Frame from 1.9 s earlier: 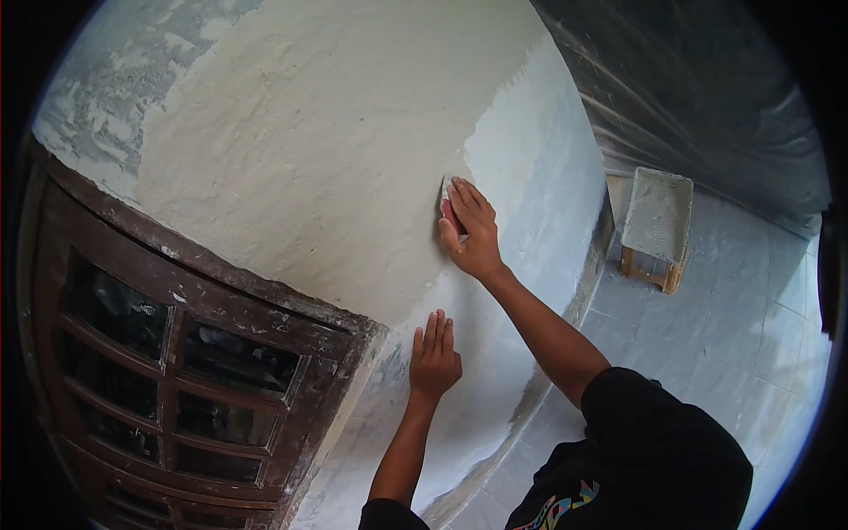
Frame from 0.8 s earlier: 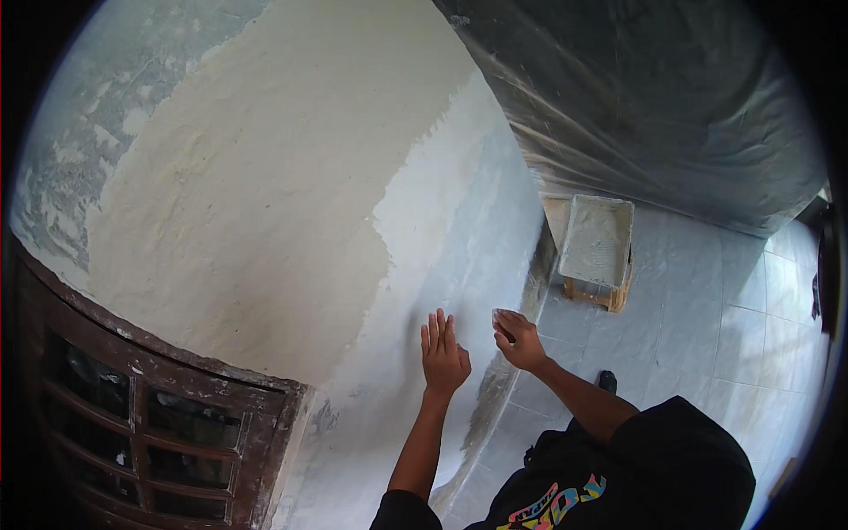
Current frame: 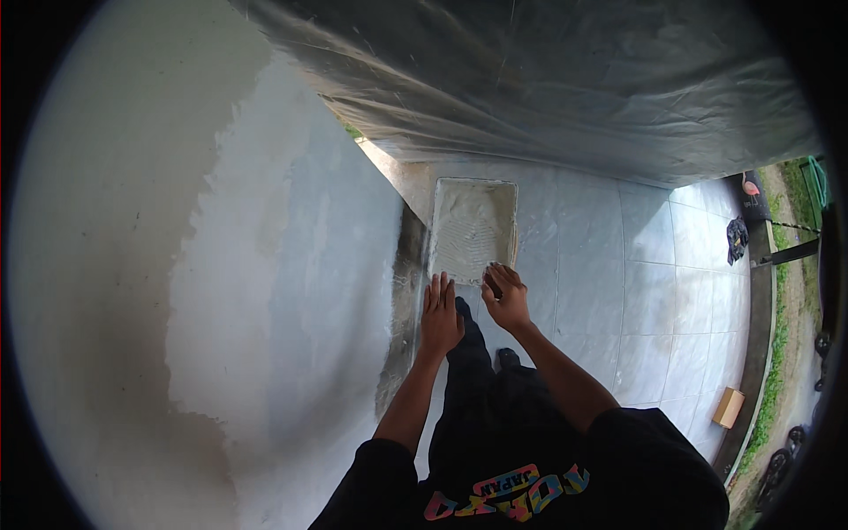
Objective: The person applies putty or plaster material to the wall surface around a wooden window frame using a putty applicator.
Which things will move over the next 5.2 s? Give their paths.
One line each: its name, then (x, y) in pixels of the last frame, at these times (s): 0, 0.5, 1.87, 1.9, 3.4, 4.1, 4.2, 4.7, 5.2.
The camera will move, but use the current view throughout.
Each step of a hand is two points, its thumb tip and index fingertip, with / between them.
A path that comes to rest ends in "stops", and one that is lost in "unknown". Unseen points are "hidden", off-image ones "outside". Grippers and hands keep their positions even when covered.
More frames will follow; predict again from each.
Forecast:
red putty scraper: (493, 280) (464, 244) (482, 264) (485, 261) (240, 389) (233, 402) (211, 389) (197, 391) (227, 391)
left hand: (454, 313)/(449, 281) (437, 281)/(432, 254) (442, 262)/(433, 239) (443, 261)/(435, 238) (312, 420)/(286, 401) (278, 474)/(262, 456) stops
right hand: (483, 288)/(489, 268) (458, 256)/(461, 238) (481, 264)/(480, 269) (485, 251)/(483, 261) (258, 408)/(225, 375) (249, 426)/(224, 410) (226, 416)/(200, 396) (219, 418)/(192, 405) (240, 414)/(216, 401)

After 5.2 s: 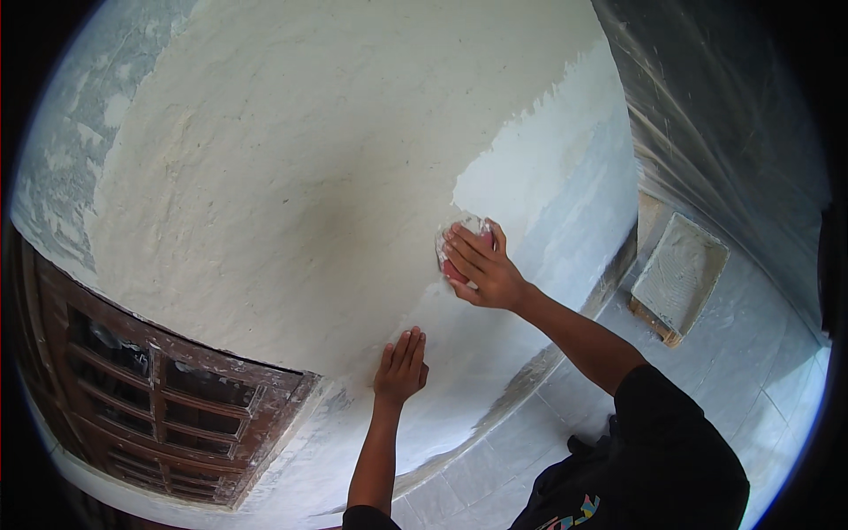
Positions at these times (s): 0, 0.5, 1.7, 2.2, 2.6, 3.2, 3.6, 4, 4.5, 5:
red putty scraper: (461, 250) (472, 292) (465, 274) (456, 294) (444, 249) (459, 310) (568, 347) (637, 330) (681, 339) (704, 323)
left hand: (416, 359)/(419, 333) (416, 359)/(418, 333) (417, 356)/(419, 330) (416, 356)/(419, 330) (419, 365)/(424, 339) (419, 363)/(423, 337) (439, 359)/(435, 331) (580, 344)/(583, 310) (644, 335)/(648, 302) (675, 337)/(673, 306)
right hand: (453, 279)/(446, 251) (462, 318)/(456, 291) (455, 303)/(451, 274) (442, 317)/(444, 286) (435, 266)/(440, 232) (448, 330)/(453, 303) (576, 336)/(565, 335) (654, 314)/(643, 306) (690, 324)/(680, 325) (700, 326)/(702, 316)

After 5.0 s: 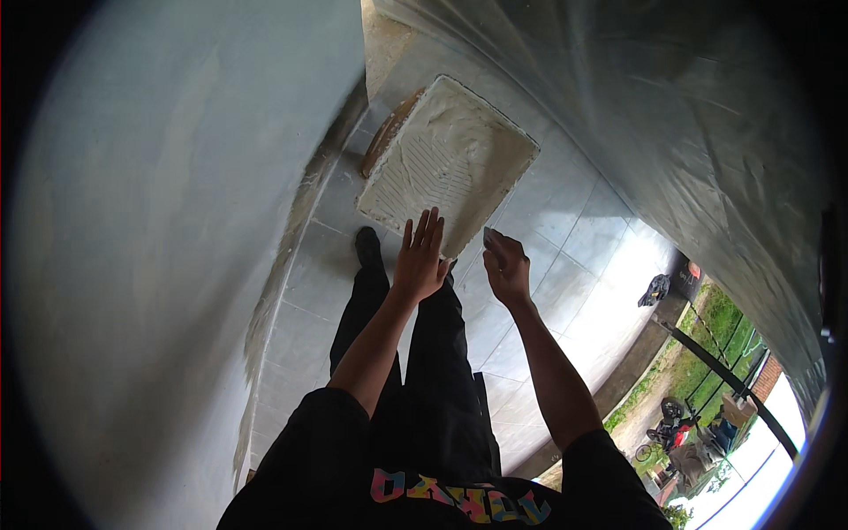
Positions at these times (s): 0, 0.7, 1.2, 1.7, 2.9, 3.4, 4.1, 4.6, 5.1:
red putty scraper: (493, 248) (479, 236) (502, 247) (516, 252) (431, 208) (454, 238) (302, 321) outside (108, 510)
left hand: (446, 260)/(438, 219) (464, 256)/(447, 217) (460, 257)/(443, 217) (463, 255)/(443, 218) (401, 236)/(382, 202) (391, 253)/(365, 210) (272, 394)/(221, 385) (180, 482)/(156, 482) (169, 481)/(150, 474)
right hand: (487, 254)/(489, 235) (478, 263)/(473, 249) (501, 270)/(497, 261) (508, 269)/(505, 250) (411, 221)/(421, 200) (476, 214)/(449, 207) (302, 295)/(272, 290) unknown

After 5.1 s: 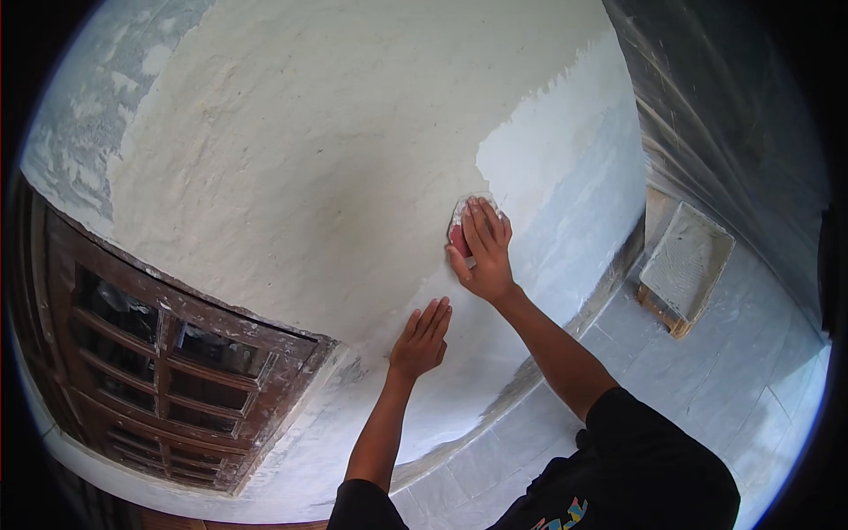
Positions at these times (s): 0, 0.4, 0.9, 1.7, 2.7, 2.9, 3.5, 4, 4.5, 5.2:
red putty scraper: (466, 228) (470, 227) (457, 264) (468, 259) (490, 283) (481, 216) (470, 273) (460, 298) (438, 307) (482, 207)
right hand: (453, 248)/(465, 211) (452, 248)/(466, 211) (441, 291)/(449, 257) (454, 284)/(458, 252) (479, 306)/(477, 278) (463, 254)/(468, 219) (456, 298)/(459, 266) (446, 319)/(452, 289) (429, 328)/(434, 301) (465, 217)/(483, 187)

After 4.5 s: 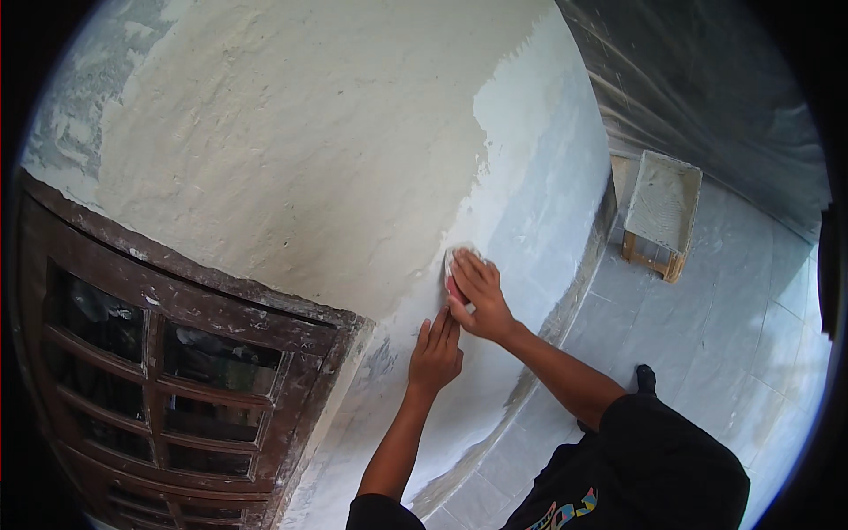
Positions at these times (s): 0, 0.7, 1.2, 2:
red putty scraper: (457, 274) (486, 157) (464, 144) (476, 295)
right hand: (452, 300)/(453, 268) (471, 170)/(483, 139) (451, 159)/(463, 129) (472, 318)/(468, 290)

